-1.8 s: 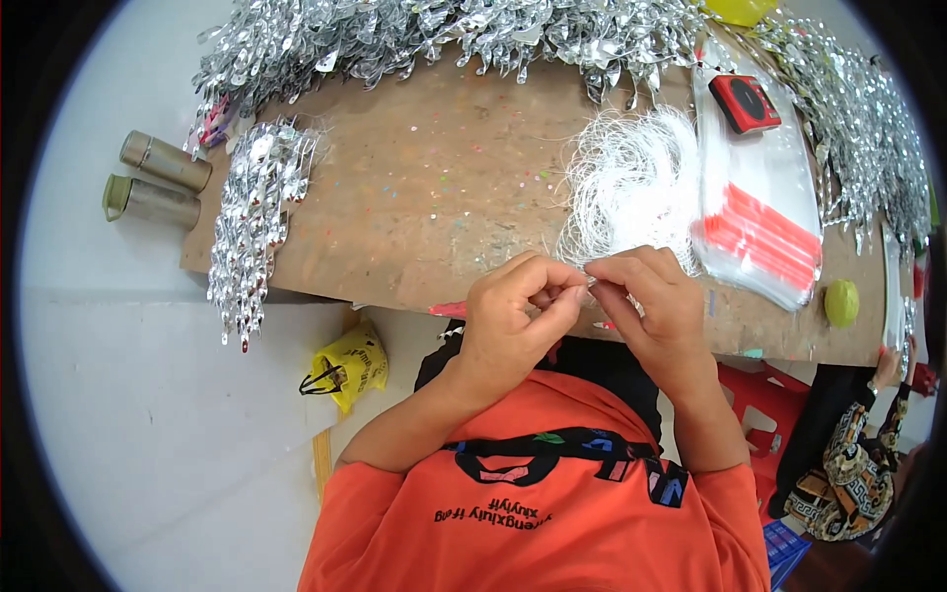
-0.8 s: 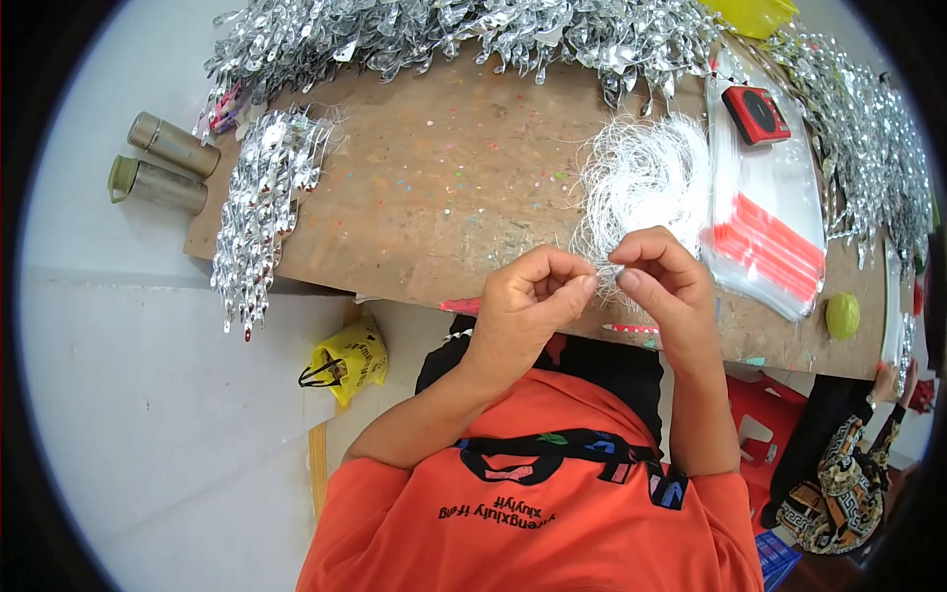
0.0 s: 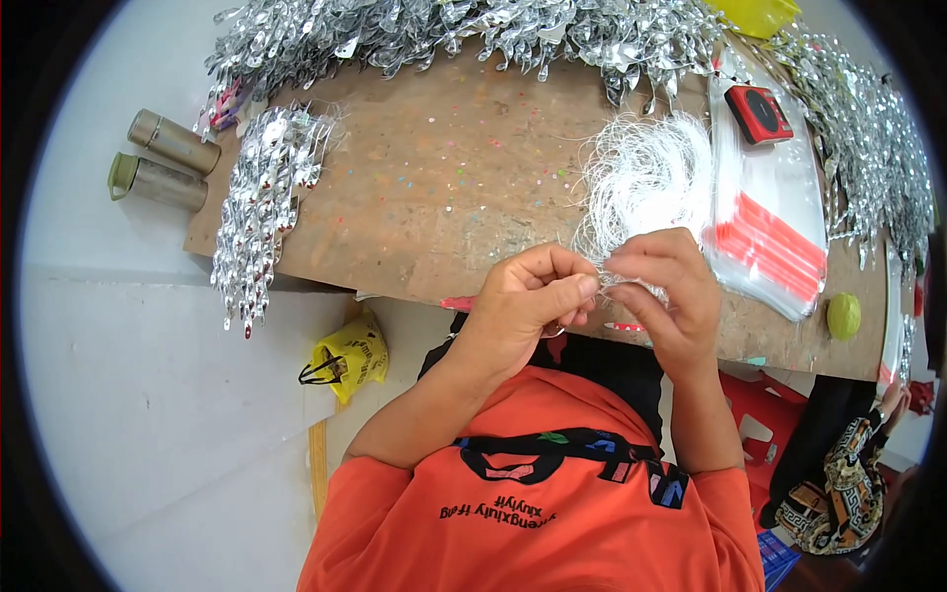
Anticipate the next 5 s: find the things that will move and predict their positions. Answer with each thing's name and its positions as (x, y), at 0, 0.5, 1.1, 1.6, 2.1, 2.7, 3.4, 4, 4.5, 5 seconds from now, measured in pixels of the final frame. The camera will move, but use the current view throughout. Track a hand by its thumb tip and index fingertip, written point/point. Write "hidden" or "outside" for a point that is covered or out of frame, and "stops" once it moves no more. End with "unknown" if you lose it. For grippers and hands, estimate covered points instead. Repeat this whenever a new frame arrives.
twisted silver strip: (553, 330) (462, 335) (464, 337) (454, 341) (230, 195) hidden hidden hidden hidden hidden
twisted silver strip: hidden hidden hidden hidden hidden hidden (775, 98) (610, 242) (473, 251) (550, 246)
thin white string: (604, 281) (605, 284) (620, 291) hidden hidden hidden hidden hidden hidden hidden
left hand: (584, 279)/(588, 279) (591, 281)/(592, 279) (597, 298)/(603, 294) (584, 340)/(607, 316) (239, 184)/(239, 182) (245, 185)/(231, 171) (493, 211)/(496, 156) (563, 281)/(562, 256) (476, 253)/(478, 229) (544, 280)/(543, 250)
right hand: (622, 282)/(621, 268) (621, 285)/(621, 278) (663, 251)/(654, 256) (754, 220)/(750, 214) (699, 234)/(694, 222) (636, 112)/(639, 102) (826, 157)/(840, 137) (678, 245)/(679, 202) (568, 250)/(573, 247) (624, 233)/(622, 230)

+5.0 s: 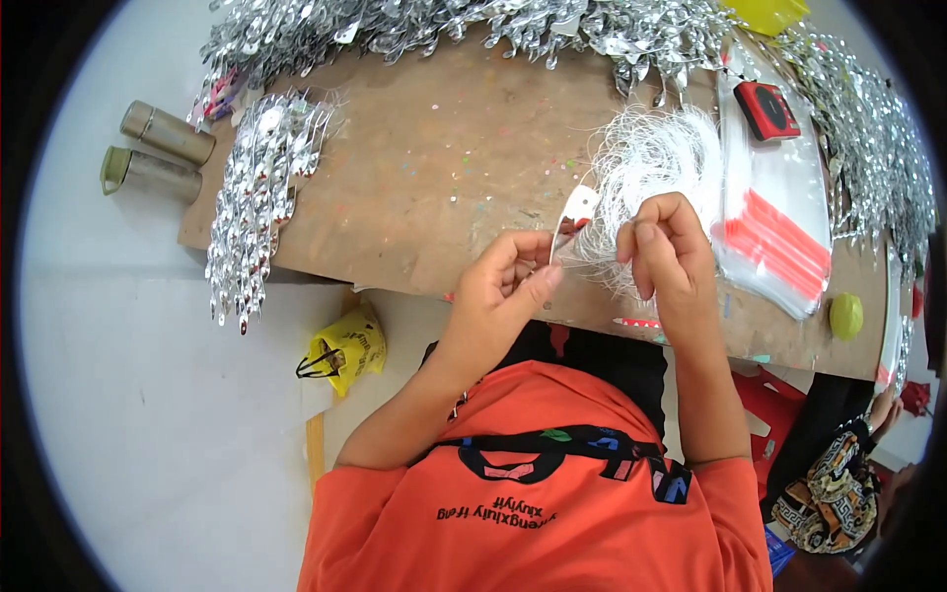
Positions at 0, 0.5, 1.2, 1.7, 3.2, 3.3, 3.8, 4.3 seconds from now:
twisted silver strip: (562, 240) (589, 258) (589, 276) (589, 280) (589, 295) (591, 297) (582, 305) (588, 269)
thin white string: (627, 222) (636, 242) (629, 243) (631, 253) (610, 262) (614, 265) (614, 276) (638, 248)
left hand: (556, 276)/(555, 244) (582, 303)/(578, 268) (583, 306)/(583, 272) (586, 312)/(584, 275) (586, 252)/(598, 249) (591, 264)/(599, 256) (603, 262)/(600, 262) (581, 287)/(603, 233)
right hand: (640, 229)/(638, 226) (657, 247)/(659, 220) (646, 247)/(643, 220) (652, 256)/(644, 228) (633, 272)/(626, 261) (632, 274)/(625, 263) (619, 281)/(609, 273) (672, 237)/(652, 242)

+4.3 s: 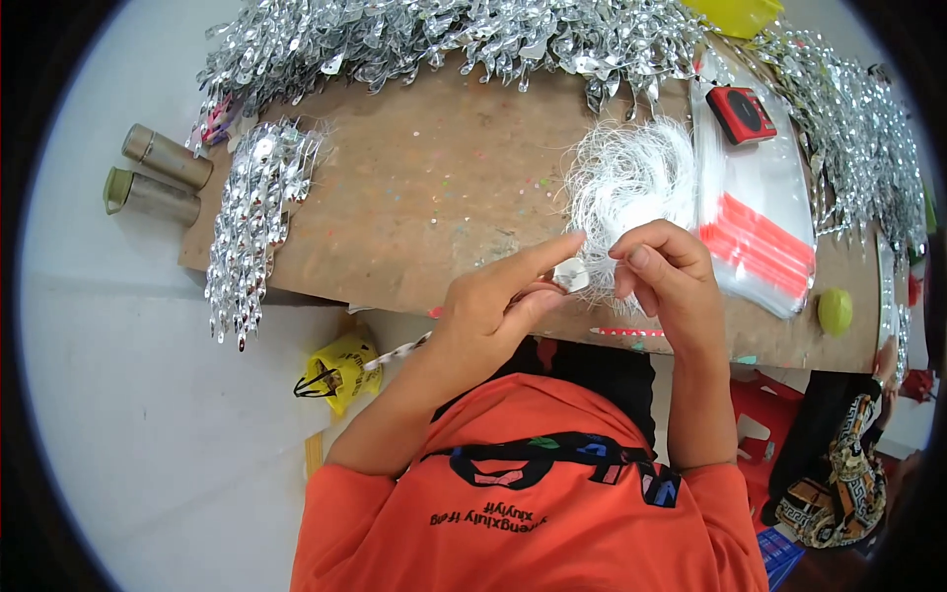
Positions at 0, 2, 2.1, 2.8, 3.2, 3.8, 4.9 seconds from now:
twisted silver strip: (555, 281) (445, 338) stops
thin white string: (601, 258) (590, 289) (583, 293) (582, 295) (580, 289) (578, 291) (596, 284)
left hand: (549, 299)/(568, 245) (566, 310)/(567, 306) (564, 307)/(564, 304) (564, 300)/(571, 292) (560, 293)/(565, 288) (564, 296)/(567, 291) (569, 305)/(574, 295)
right hand: (634, 245)/(616, 251) (618, 263)/(609, 242) (623, 259)/(617, 232) (594, 295)/(596, 286) (586, 300)/(589, 295) (594, 297)/(593, 283) (618, 278)/(614, 274)

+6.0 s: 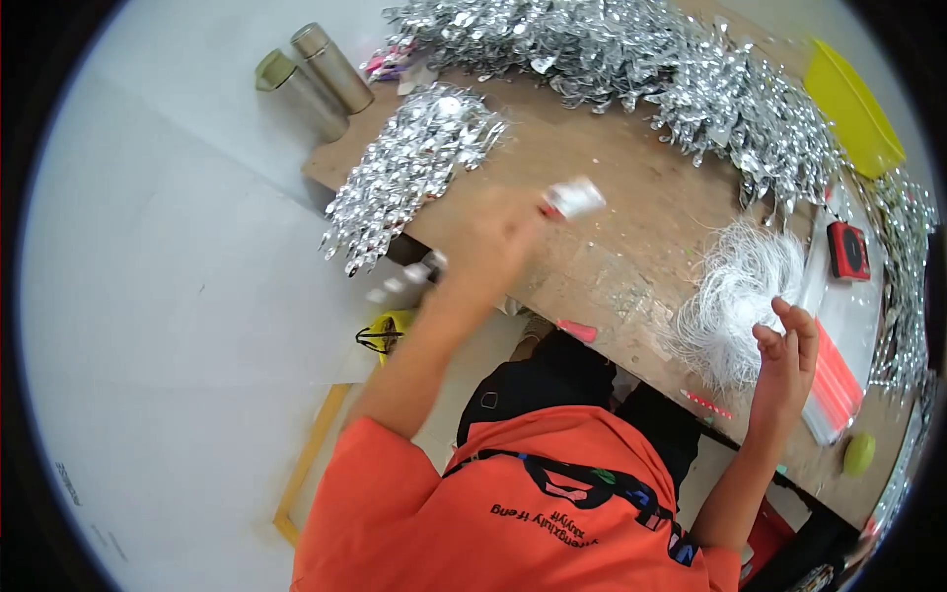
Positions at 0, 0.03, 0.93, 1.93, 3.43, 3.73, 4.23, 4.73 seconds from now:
twisted silver strip: (540, 212) (503, 180) (417, 138) hidden hidden hidden hidden hidden
twisted silver strip: hidden hidden hidden (744, 337) (673, 327) (676, 324) (674, 330) (676, 348)
left hand: (549, 249)/(555, 233) (505, 205)/(509, 191) (425, 143)/(414, 128) (691, 325)/(725, 273) (669, 343)/(678, 322) (673, 344)/(682, 324) (674, 350)/(684, 323) (681, 343)/(691, 325)
right hand: (795, 328)/(794, 309) (792, 330)/(792, 308) (765, 208)/(766, 190) (719, 309)/(729, 282) (713, 339)/(711, 334) (714, 339)/(721, 320) (715, 340)/(722, 317) (707, 348)/(707, 334)

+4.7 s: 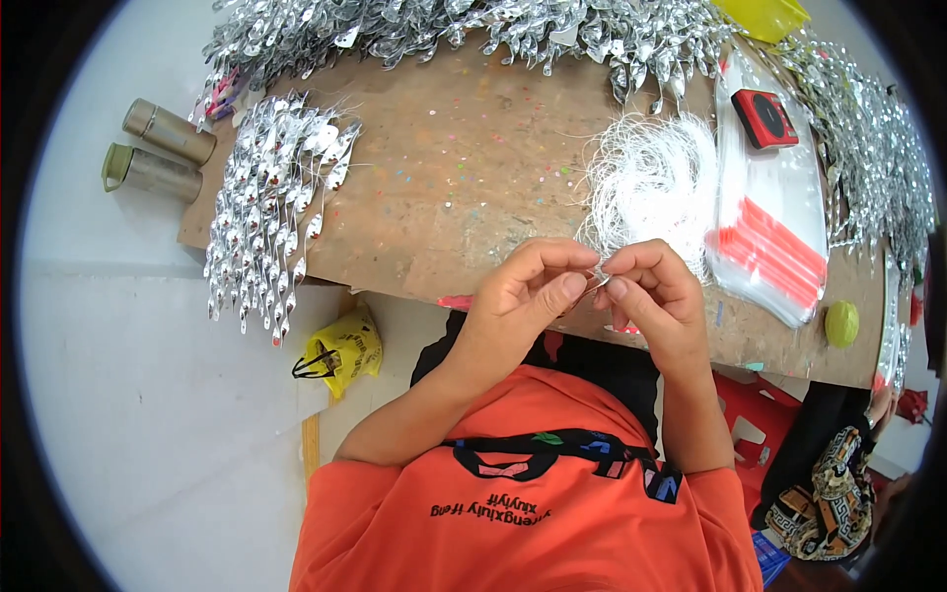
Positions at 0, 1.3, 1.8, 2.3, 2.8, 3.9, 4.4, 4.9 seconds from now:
twisted silver strip: (579, 293) (559, 274) (573, 267) (477, 268) (452, 277) (447, 315) (451, 315) (450, 324)
thin white string: (601, 271) (577, 241) (590, 239) (541, 253) (530, 260) (584, 282) (579, 282) (587, 278)
left hand: (581, 288)/(590, 261) (548, 234)/(558, 243) (578, 261)/(582, 237) (496, 271)/(509, 237) (466, 282)/(476, 251) (562, 295)/(567, 291) (568, 294)/(570, 292) (569, 282)/(577, 274)
right hand: (618, 283)/(613, 266) (643, 255)/(642, 227) (604, 251)/(597, 240) (583, 237)/(581, 246) (603, 225)/(596, 232) (612, 259)/(607, 252) (602, 286)/(596, 275) (597, 285)/(598, 277)

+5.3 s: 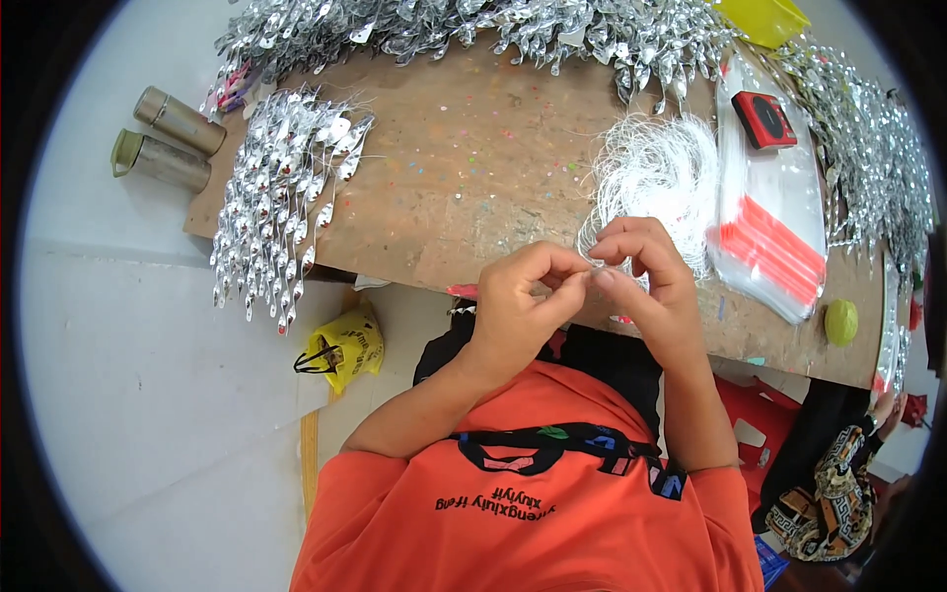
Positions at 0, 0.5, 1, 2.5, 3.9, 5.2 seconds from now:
twisted silver strip: (465, 311) (555, 324) (551, 323) (335, 151) hidden hidden
left hand: (578, 275)/(580, 268) (582, 266)/(588, 267) (581, 270)/(583, 267) (342, 171)/(334, 165) (497, 152)/(501, 118) (400, 6)/outside
right hand: (605, 276)/(604, 258) (617, 272)/(613, 262) (612, 279)/(612, 270) (705, 229)/(697, 205) (579, 264)/(581, 264) (690, 276)/(690, 270)

